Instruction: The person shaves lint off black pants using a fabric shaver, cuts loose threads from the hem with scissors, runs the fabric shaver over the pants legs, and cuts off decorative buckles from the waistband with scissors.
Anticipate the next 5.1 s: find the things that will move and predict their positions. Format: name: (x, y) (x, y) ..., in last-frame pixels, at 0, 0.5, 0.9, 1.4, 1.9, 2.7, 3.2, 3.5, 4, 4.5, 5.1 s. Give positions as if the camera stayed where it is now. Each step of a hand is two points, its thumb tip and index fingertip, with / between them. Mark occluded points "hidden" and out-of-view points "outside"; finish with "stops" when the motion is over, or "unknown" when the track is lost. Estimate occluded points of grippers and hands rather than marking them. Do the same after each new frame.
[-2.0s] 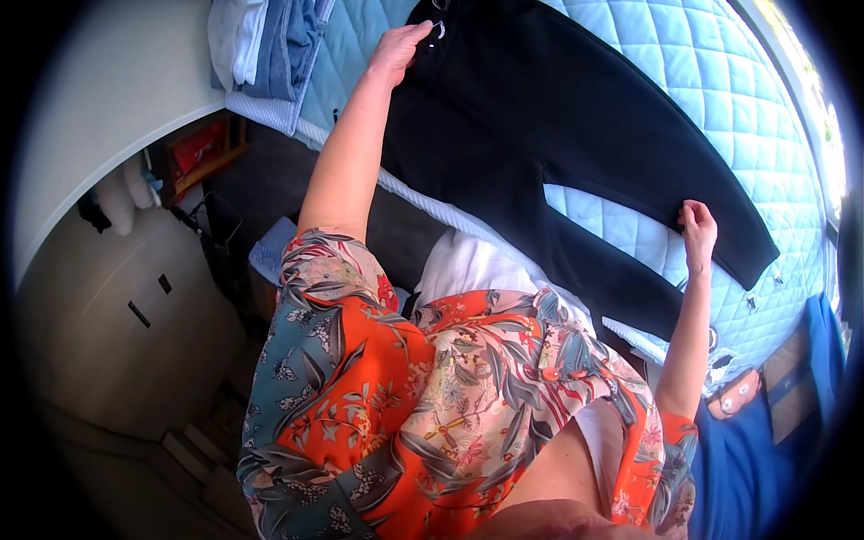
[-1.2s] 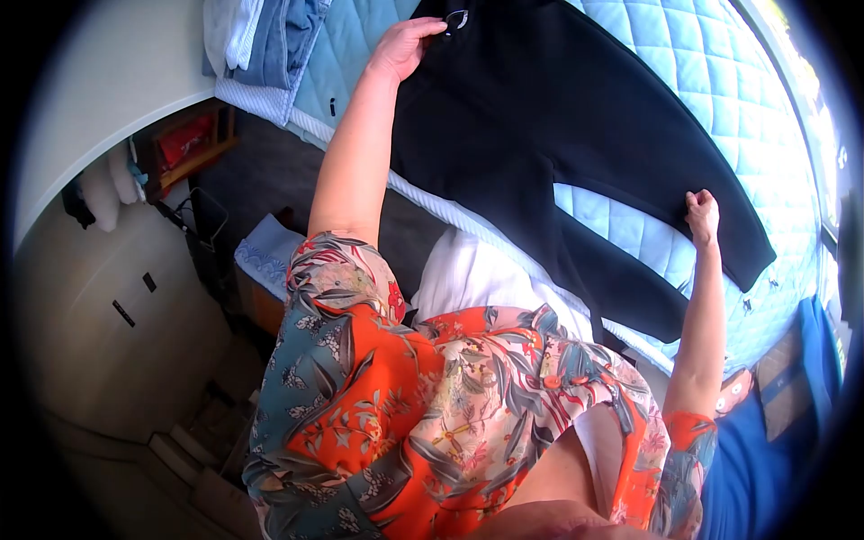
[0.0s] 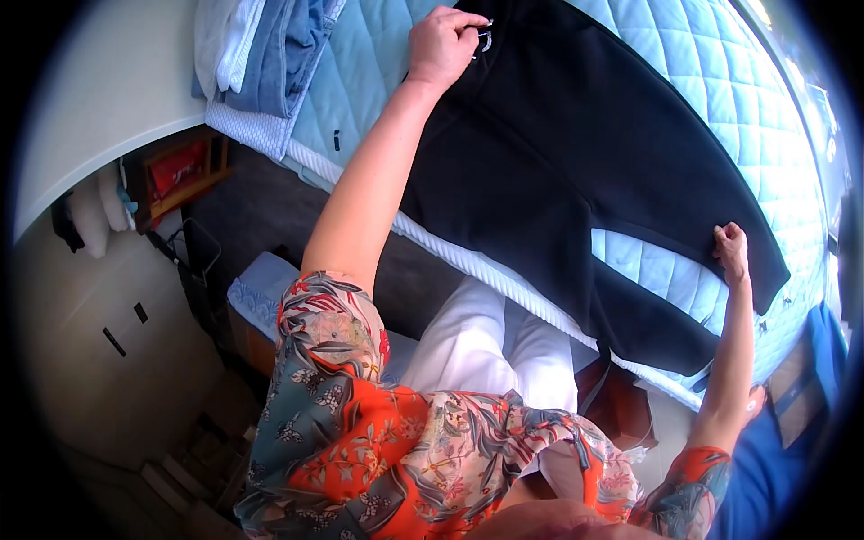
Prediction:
black pants: (587, 182) (590, 184) (589, 186) (587, 185) (582, 172) (507, 140) (507, 144) (486, 131) (571, 168) stops
red-handled scissors: hidden hidden hidden hidden hidden (690, 275) (690, 275) (663, 315) (681, 337) (690, 293) (537, 69)
rhinestone buckle: (487, 22) (488, 26) hidden hidden hidden hidden hidden hidden hidden hidden (462, 1)
left hand: (474, 27)/(481, 20) (484, 32)/(482, 27) (466, 7)/(475, 10) (470, 19)/(475, 18) (474, 17)/(467, 10) outside outside outside (468, 3)/outside outside (454, 1)/outside
right hand: (716, 225)/(721, 238) (716, 226)/(722, 240) (716, 226)/(722, 240) (717, 227)/(722, 240) (714, 223)/(719, 235) (682, 339)/(680, 338) (675, 336)/(677, 332) (677, 321)/(683, 317) (675, 333)/(697, 327) (669, 301)/(690, 283) (519, 54)/(495, 55)

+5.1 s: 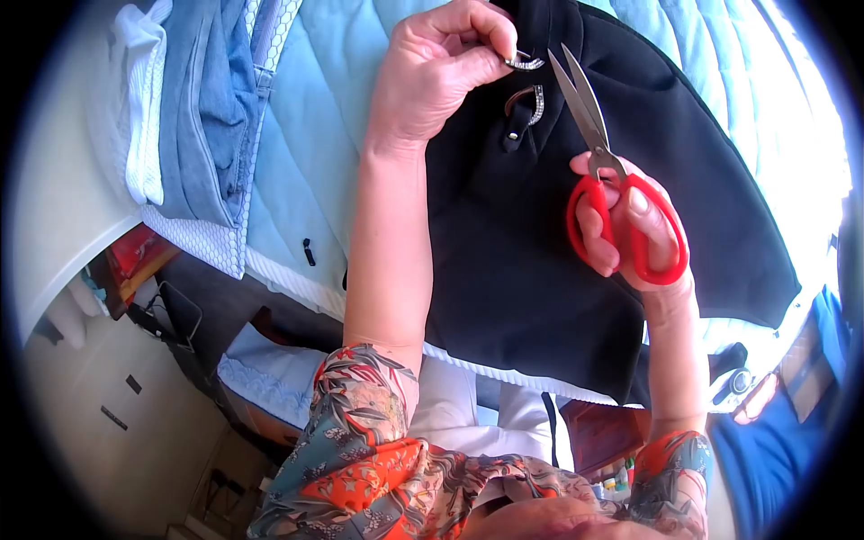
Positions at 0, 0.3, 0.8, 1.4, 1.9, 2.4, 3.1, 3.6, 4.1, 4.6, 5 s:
red-handled scissors: (606, 165) (627, 163) (655, 138) (671, 131) (661, 121) (654, 124) (645, 118) (662, 122) (668, 88) (651, 71) (638, 64)
rhinestone buckle: (527, 62) (530, 67) (530, 68) (533, 67) (530, 70) (527, 62) (524, 56) (532, 58) (532, 56) (534, 48) (532, 45)
right hand: (633, 187)/(576, 164) (649, 185)/(608, 168) (672, 159)/(635, 142) (682, 152)/(646, 134) (661, 155)/(628, 114) (611, 148)/(620, 144) (596, 137)/(609, 133) (638, 150)/(646, 113) (666, 101)/(648, 56) (648, 84)/(624, 37) (641, 80)/(618, 34)

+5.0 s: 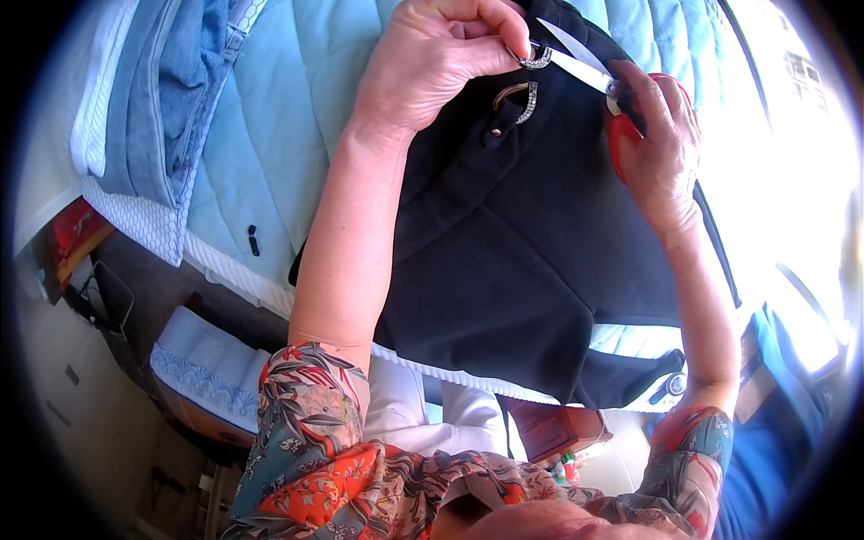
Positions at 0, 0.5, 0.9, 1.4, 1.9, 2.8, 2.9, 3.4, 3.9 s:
red-handled scissors: (617, 90) (618, 99) (619, 102) (622, 105) (619, 94) (597, 58) (597, 61) (597, 70) (641, 119)
rhinestone buckle: (539, 61) (538, 54) (542, 53) (532, 64) (546, 61) (531, 53) (531, 54) (534, 59) (486, 31)
left hand: (511, 56)/(507, 50) (508, 51)/(508, 40) (539, 65)/(527, 47) (523, 37)/(500, 36) (540, 58)/(523, 65) (521, 41)/(522, 60) (523, 40)/(522, 60) (526, 48)/(520, 68) outside/(485, 19)
right hand: (624, 109)/(615, 65) (625, 119)/(616, 72) (626, 125)/(618, 81) (629, 126)/(622, 83) (628, 117)/(619, 72) (620, 83)/(598, 29) (619, 83)/(598, 35) (607, 87)/(594, 46) (623, 135)/(634, 102)

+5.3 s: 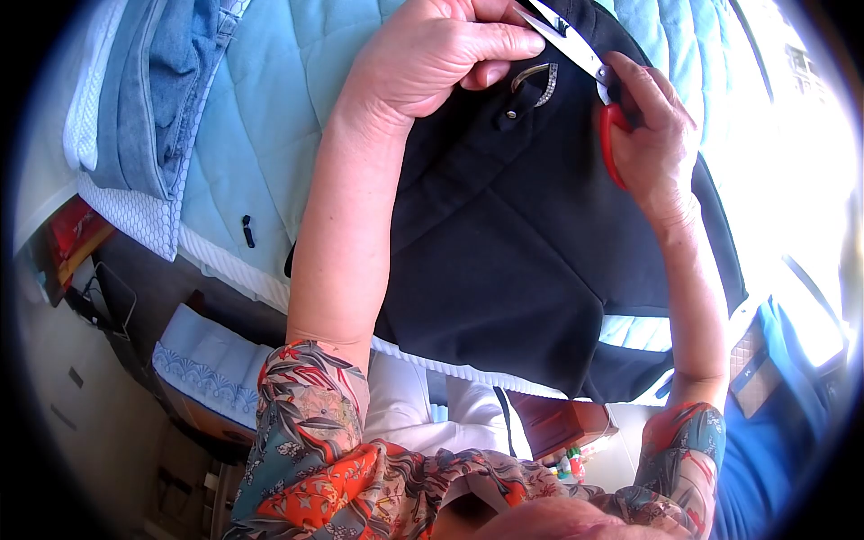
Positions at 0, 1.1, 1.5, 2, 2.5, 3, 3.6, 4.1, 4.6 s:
red-handled scissors: (605, 77) (691, 298) (690, 384) (675, 401) (674, 392) (671, 396) (666, 412) (698, 375) (656, 202)
left hand: (528, 40)/(541, 44) outside (435, 18)/(464, 26) (716, 387)/(713, 383) (687, 373)/(684, 375) (684, 383)/(686, 379) (692, 382)/(694, 382) (613, 174)/(612, 157) (567, 125)/(554, 92)
right hand: (610, 101)/(604, 58) (683, 307)/(700, 289) (683, 388)/(695, 383) (672, 404)/(677, 400) (671, 396)/(676, 390) (667, 400)/(674, 395) (662, 411)/(668, 407) (688, 379)/(693, 359) (636, 211)/(630, 172)

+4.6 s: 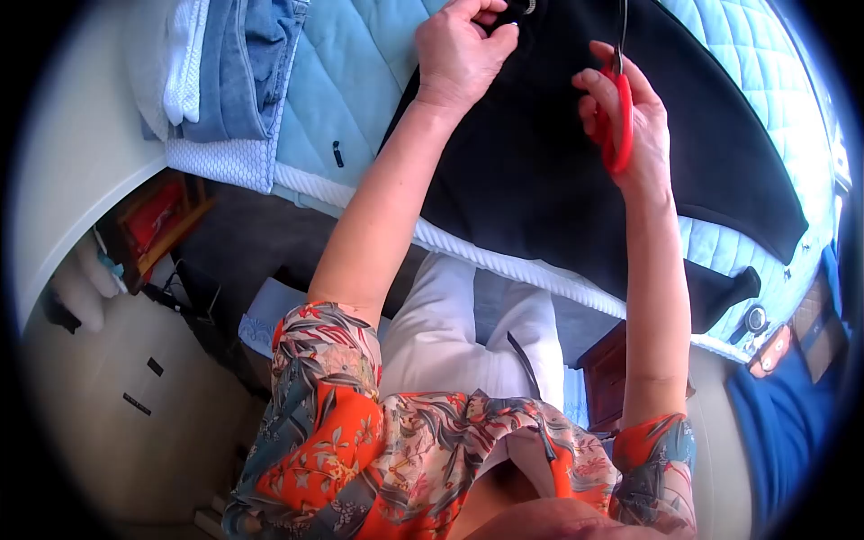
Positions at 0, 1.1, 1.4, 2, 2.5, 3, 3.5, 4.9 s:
red-handled scissors: (617, 67) (564, 20) (561, 18) (593, 33) (593, 76) stops
rhinestone buckle: (528, 7) (538, 9) (532, 2) (523, 5) (517, 45) (522, 36) (496, 32) hidden
left hand: (515, 29)/(498, 10) (527, 8)/(520, 2) (527, 2)/(520, 1) (511, 4)/(509, 11) (497, 51)/(505, 44) (508, 34)/(506, 32) (502, 38)/(498, 23) outside/(521, 19)
right hand: (588, 72)/(589, 51) (540, 9)/outside (538, 5)/outside (566, 35)/(564, 21) (601, 99)/(605, 59) (626, 84)/(629, 65) (512, 27)/(521, 54) outside/(533, 8)

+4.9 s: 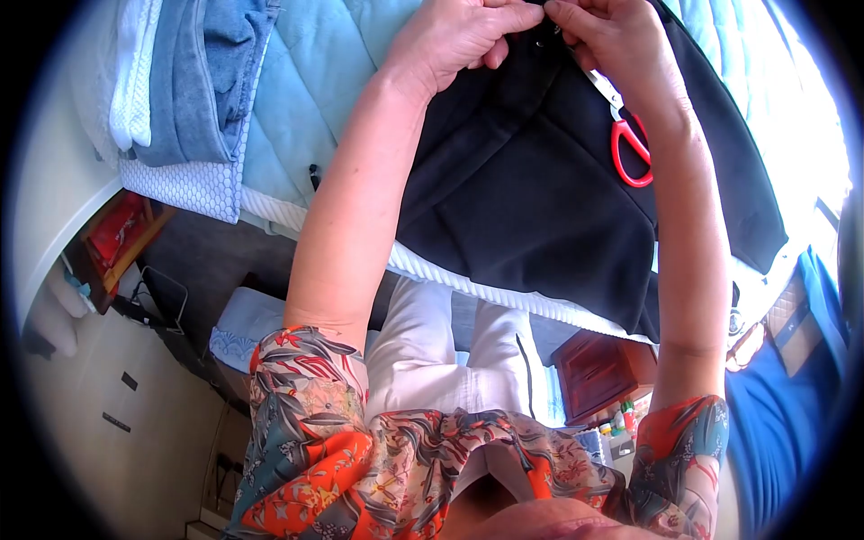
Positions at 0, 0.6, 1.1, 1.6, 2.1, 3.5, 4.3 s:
red-handled scissors: (617, 108) (618, 105) (586, 117) (578, 78) (563, 55) (587, 44) outside
rhinestone buckle: hidden (552, 18) (558, 20) (563, 10) (544, 5) (562, 10) outside
left hand: (541, 8)/(541, 31) (543, 14)/(539, 20) (542, 26)/(541, 21) (542, 17)/(546, 15) outside/(523, 7) (559, 30)/(547, 11) outside/(526, 1)
right hand: outside/(562, 21) (630, 145)/(637, 98) (575, 157)/(582, 126) (569, 114)/(578, 75) (558, 86)/(567, 56) (585, 78)/(573, 41) (553, 20)/outside

